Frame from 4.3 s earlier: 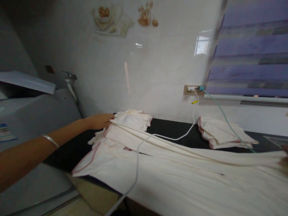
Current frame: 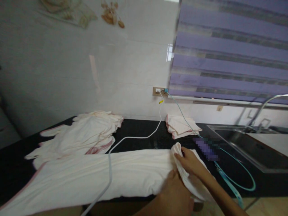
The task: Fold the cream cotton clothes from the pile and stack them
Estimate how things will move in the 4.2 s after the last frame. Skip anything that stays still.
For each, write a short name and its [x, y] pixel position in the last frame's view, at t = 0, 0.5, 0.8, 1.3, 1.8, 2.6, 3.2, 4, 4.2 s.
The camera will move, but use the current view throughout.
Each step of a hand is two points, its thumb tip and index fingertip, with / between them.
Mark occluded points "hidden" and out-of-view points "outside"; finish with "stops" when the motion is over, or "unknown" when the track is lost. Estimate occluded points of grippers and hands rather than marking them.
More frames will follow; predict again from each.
cream cotton garment with pink trim: [124, 174] [121, 176] [120, 176] [118, 177] [120, 176] [123, 176] [124, 176] [148, 172] [143, 172]
left hand: [198, 201]/[197, 184] [183, 177]/[180, 167] [176, 182]/[174, 164] [166, 180]/[167, 173] [166, 175]/[167, 175] [158, 178]/[157, 161] [170, 174]/[168, 158] [180, 149]/[186, 151] [172, 150]/[183, 151]
right hand: [175, 153]/[177, 156] [174, 151]/[172, 154] [174, 156]/[171, 153] [173, 158]/[172, 157] [177, 183]/[171, 180] [203, 162]/[209, 170] [200, 157]/[202, 160] [180, 133]/[182, 137] [168, 138]/[170, 140]

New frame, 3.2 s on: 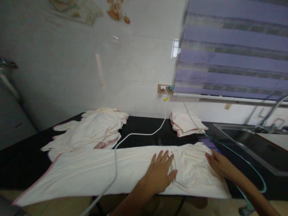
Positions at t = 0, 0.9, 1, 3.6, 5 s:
cream cotton garment with pink trim: [130, 170] [154, 168] [149, 168] [159, 169] [169, 170]
left hand: [176, 170]/[173, 155] [186, 147]/[192, 149] [178, 147]/[189, 149] [176, 199]/[180, 193] [133, 166]/[136, 153]
right hand: [207, 155]/[208, 159] [186, 131]/[188, 135] [174, 135]/[175, 138] [191, 156]/[192, 154] [199, 156]/[202, 160]

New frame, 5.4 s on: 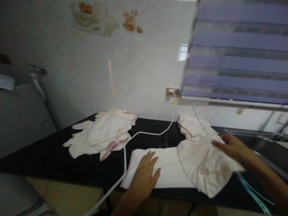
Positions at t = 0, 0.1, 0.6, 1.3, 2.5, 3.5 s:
cream cotton garment with pink trim: [189, 167] [191, 166] [182, 167] [176, 165] [184, 168] [173, 168]
left hand: [159, 171]/[160, 160] [171, 170]/[172, 159] [172, 156]/[173, 154] [138, 154]/[132, 157] [169, 162]/[167, 150] [146, 167]/[141, 165]

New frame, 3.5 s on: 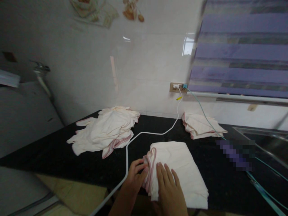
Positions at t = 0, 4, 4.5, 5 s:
cream cotton garment with pink trim: [178, 168] [163, 184] [166, 182] [191, 174]
left hand: [149, 167]/[144, 163] [153, 157]/[155, 150] [160, 157]/[161, 148] [181, 147]/[189, 150]

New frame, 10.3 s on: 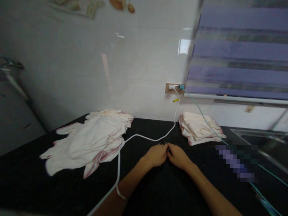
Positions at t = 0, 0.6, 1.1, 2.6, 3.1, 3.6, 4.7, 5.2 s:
cream cotton garment with pink trim: [99, 133] [99, 133] [99, 133] hidden hidden [143, 154] [162, 147] [165, 174]
left hand: [166, 153]/[168, 150] [166, 153]/[168, 150] [152, 131]/[150, 135] unknown
right hand: [168, 152]/[166, 151] [169, 152]/[167, 151] [168, 153]/[165, 149] [168, 153]/[165, 152] [163, 158]/[157, 148] [167, 149]/[166, 151] [179, 140]/[178, 141] [171, 141]/[172, 147]

